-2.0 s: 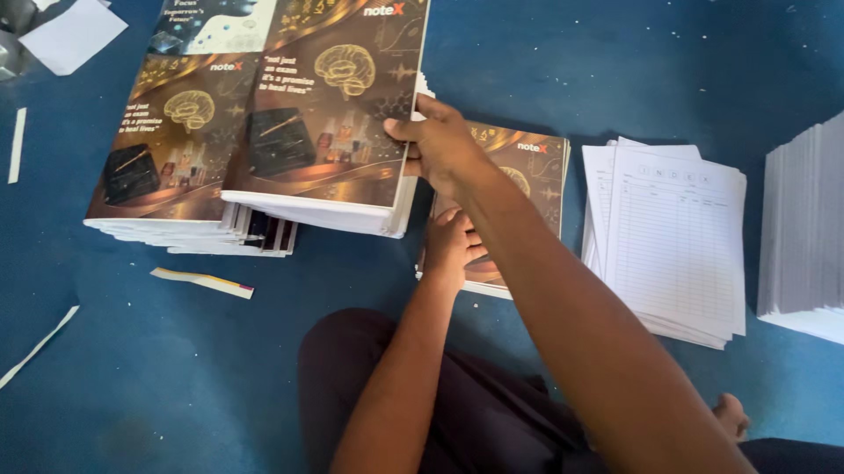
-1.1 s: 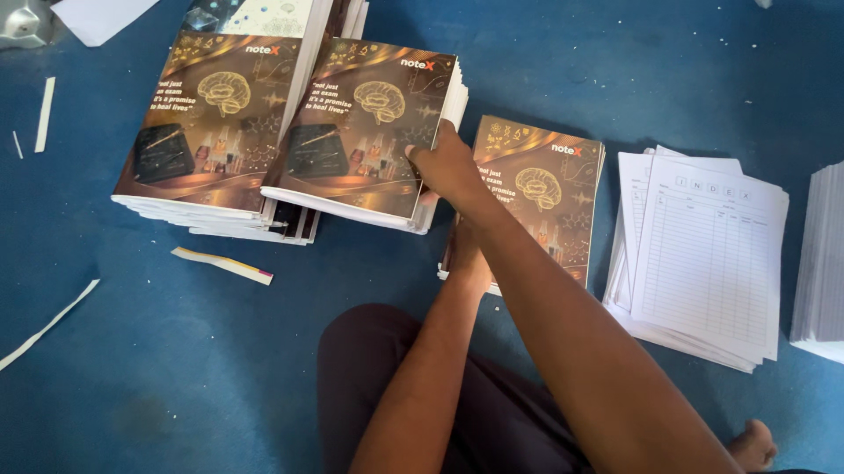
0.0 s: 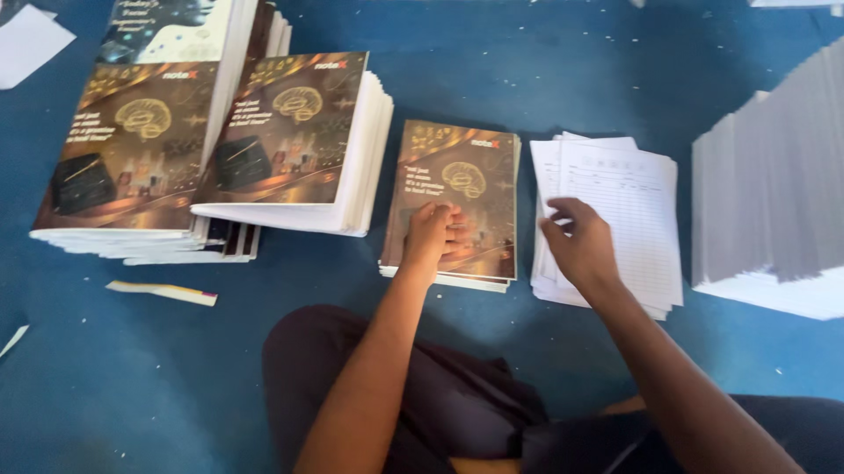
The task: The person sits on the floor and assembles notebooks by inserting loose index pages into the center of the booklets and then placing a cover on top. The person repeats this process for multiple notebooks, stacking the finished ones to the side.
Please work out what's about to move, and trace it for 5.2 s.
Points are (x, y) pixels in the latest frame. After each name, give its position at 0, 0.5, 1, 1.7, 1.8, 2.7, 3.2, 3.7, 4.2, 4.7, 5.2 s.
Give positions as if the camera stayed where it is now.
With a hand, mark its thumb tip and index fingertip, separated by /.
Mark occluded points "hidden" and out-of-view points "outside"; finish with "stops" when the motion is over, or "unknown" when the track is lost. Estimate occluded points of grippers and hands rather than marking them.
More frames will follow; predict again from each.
folded white index sheet: (617, 221) (621, 219) (619, 215) (627, 211) (614, 210) (565, 207) (565, 204) (568, 207) (567, 209) (564, 208) (572, 208)
left hand: (448, 210)/(458, 213) (506, 234)/(511, 230) (513, 239)/(519, 231) (510, 233)/(516, 232) (513, 233)/(517, 234) (478, 226)/(470, 229) (466, 229)/(455, 229) (459, 222)/(446, 214) (459, 222)/(448, 215) (462, 222)/(454, 216) (457, 213)/(452, 204)
right hand: (543, 222)/(550, 203) (609, 279)/(673, 286) (605, 276)/(661, 261) (601, 264)/(632, 217) (584, 260)/(602, 213) (565, 253)/(584, 246) (611, 235)/(621, 225) outside outside outside outside

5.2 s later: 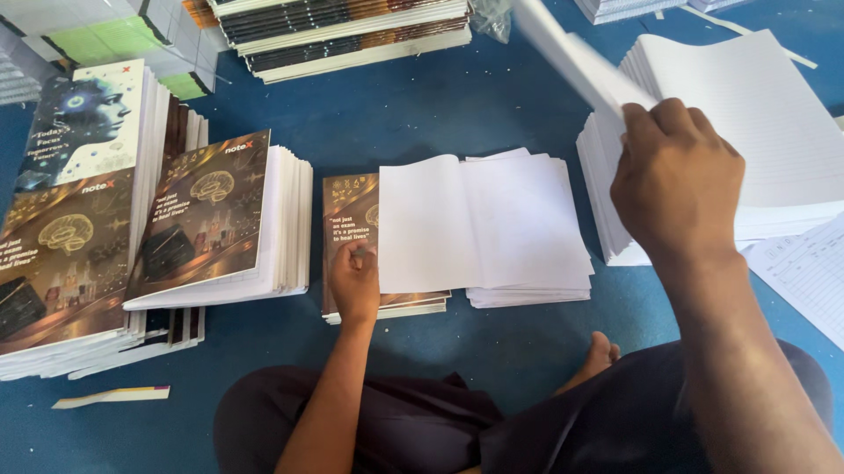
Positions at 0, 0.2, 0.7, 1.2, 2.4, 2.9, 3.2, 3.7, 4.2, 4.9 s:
folded white index sheet: (471, 224) (469, 222) (471, 252) (471, 252) (457, 221) (463, 223) (461, 223) (447, 212) (503, 196) (486, 212)
bundle of lined pages: (600, 82) (531, 126) (460, 205) (505, 181) (539, 181) (533, 200) (528, 202) (521, 205) (557, 164) hidden
left hand: (373, 250)/(368, 242) (367, 245)/(362, 235) (377, 208)/(376, 188) (466, 206)/(458, 192) (401, 268)/(382, 252) (404, 277)/(367, 258) (395, 269)/(361, 241) (437, 246)/(444, 238) (476, 259)/(466, 239) (437, 237)/(417, 213)
right hand: (627, 139)/(630, 121) (593, 128)/(585, 114) (539, 170)/(526, 165) (525, 161)/(519, 129) (565, 200)/(568, 184) (559, 212)/(564, 192) (555, 213)/(561, 197) (546, 213)/(559, 199) (543, 210)/(542, 201) (519, 223)/(516, 205)

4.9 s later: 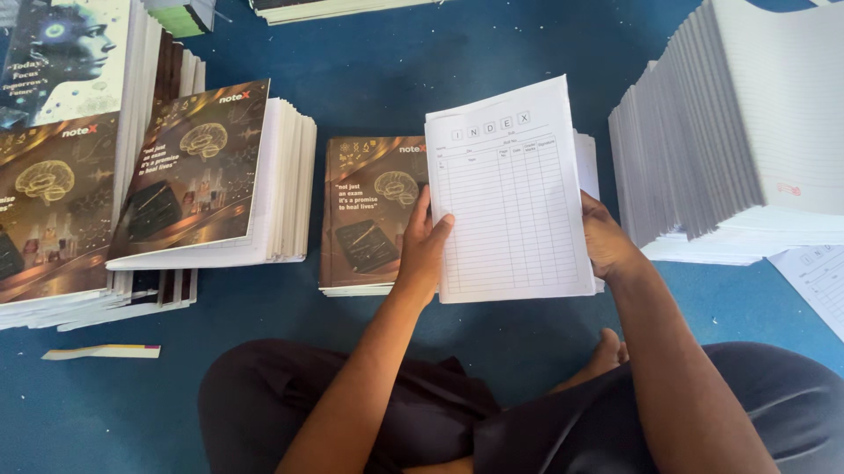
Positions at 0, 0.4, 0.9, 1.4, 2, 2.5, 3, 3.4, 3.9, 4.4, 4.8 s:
folded white index sheet: (508, 195) (505, 197) (502, 198) (499, 199) (497, 206) (500, 203) (481, 201) (485, 197) (534, 169) (539, 177) (544, 176)
left hand: (452, 218)/(431, 190) (448, 215)/(428, 186) (445, 213)/(426, 181) (432, 205)/(447, 195) (447, 215)/(456, 211) (452, 208)/(469, 202) (430, 203)/(448, 194) (435, 207)/(445, 202) (430, 252)/(409, 220) (409, 292)/(417, 256) (405, 269)/(406, 256)
right hand: (542, 210)/(540, 189) (540, 212)/(537, 190) (538, 214)/(536, 191) (533, 215)/(532, 190) (533, 208)/(525, 202) (556, 187)/(525, 191) (586, 177)/(516, 205) (523, 220)/(525, 201) (558, 198)/(566, 180) (566, 201)/(575, 188) (568, 200)/(577, 186)

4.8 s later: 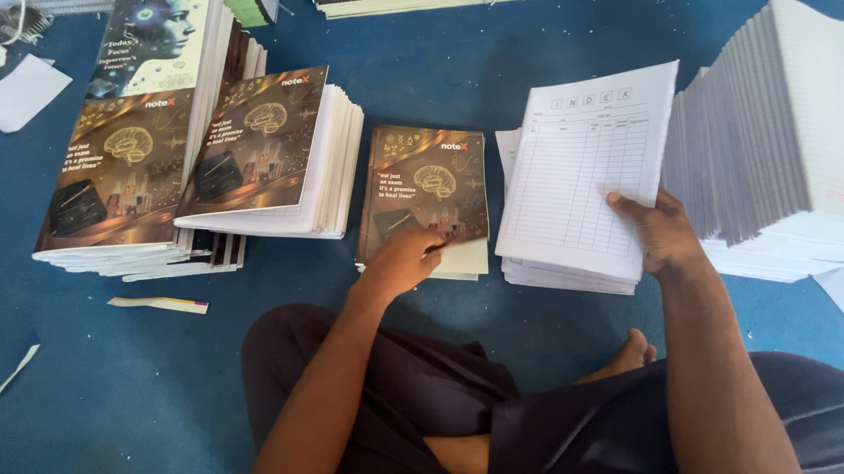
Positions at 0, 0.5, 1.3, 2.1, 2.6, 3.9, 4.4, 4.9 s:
folded white index sheet: (587, 172) (560, 185) (525, 187) (530, 185) (548, 173) hidden hidden hidden
brown noteX cover: (427, 194) (425, 183) (440, 184) (448, 189) (451, 178) (484, 196) stops
left hand: (441, 255)/(442, 243) (442, 219)/(433, 217) (414, 208)/(375, 195) (449, 221)/(389, 198) (419, 197)/(384, 161) (437, 209)/(409, 170) (438, 209)/(410, 170) (442, 207)/(417, 170)
right hand: (611, 197)/(620, 185) (578, 205)/(587, 193) (542, 211)/(547, 199) (536, 215)/(539, 203) (542, 210)/(541, 195) (531, 228)/(526, 214) (528, 227)/(525, 217) (529, 239)/(529, 220)

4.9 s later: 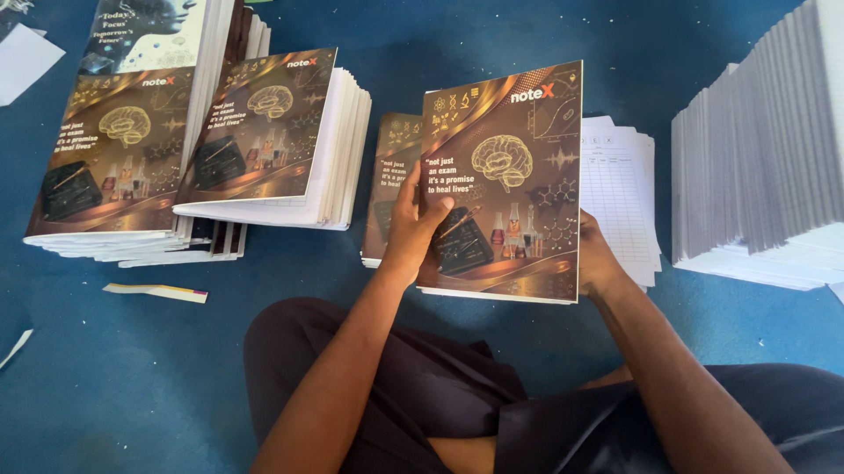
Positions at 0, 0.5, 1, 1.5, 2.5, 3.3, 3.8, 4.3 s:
brown noteX cover: (500, 186) (501, 176) (497, 192) (484, 187) (432, 105) (237, 92) (263, 132) (257, 129)
left hand: (450, 200)/(425, 161) (452, 199)/(428, 159) (451, 203)/(425, 162) (441, 200)/(413, 157) (393, 186)/(403, 190) (393, 181)/(402, 180) (414, 198)/(413, 187) (399, 182)/(413, 176)
right hand: (537, 236)/(537, 216) (570, 214)/(550, 214) (546, 219)/(536, 203) (563, 190)/(538, 188) (487, 157)/(485, 124) (282, 121)/(285, 92) (295, 153)/(304, 132) (295, 154)/(316, 137)

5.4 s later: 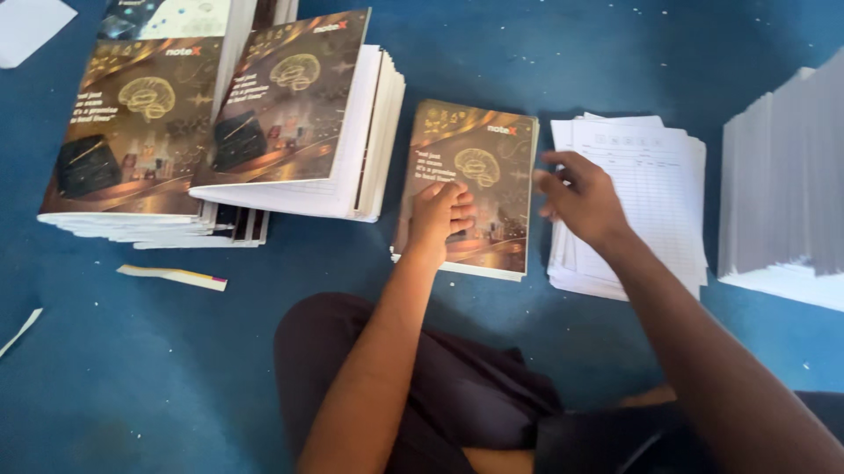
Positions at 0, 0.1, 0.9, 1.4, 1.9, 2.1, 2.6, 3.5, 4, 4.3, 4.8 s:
folded white index sheet: (633, 200) (633, 200) (623, 200) (611, 192) (608, 173) (616, 174) (618, 173) (507, 178) (519, 177) (557, 171) (609, 172)
left hand: (457, 187)/(465, 191) (465, 190)/(468, 194) (530, 242)/(536, 224) (524, 234)/(531, 219) (529, 231)/(532, 220) (529, 230)/(532, 220) (526, 226)/(529, 218) (514, 214)/(511, 214) (479, 179)/(488, 194) (474, 178)/(478, 195) (495, 202)/(480, 191)
right hand: (538, 176)/(540, 159) (571, 197)/(575, 181) (622, 256)/(690, 265) (625, 260)/(665, 252) (663, 224)/(662, 228) (675, 222)/(699, 228) (631, 220)/(684, 168) (525, 281)/(540, 232) (564, 249)/(570, 244) (638, 217)/(646, 211) (665, 235)/(661, 239)

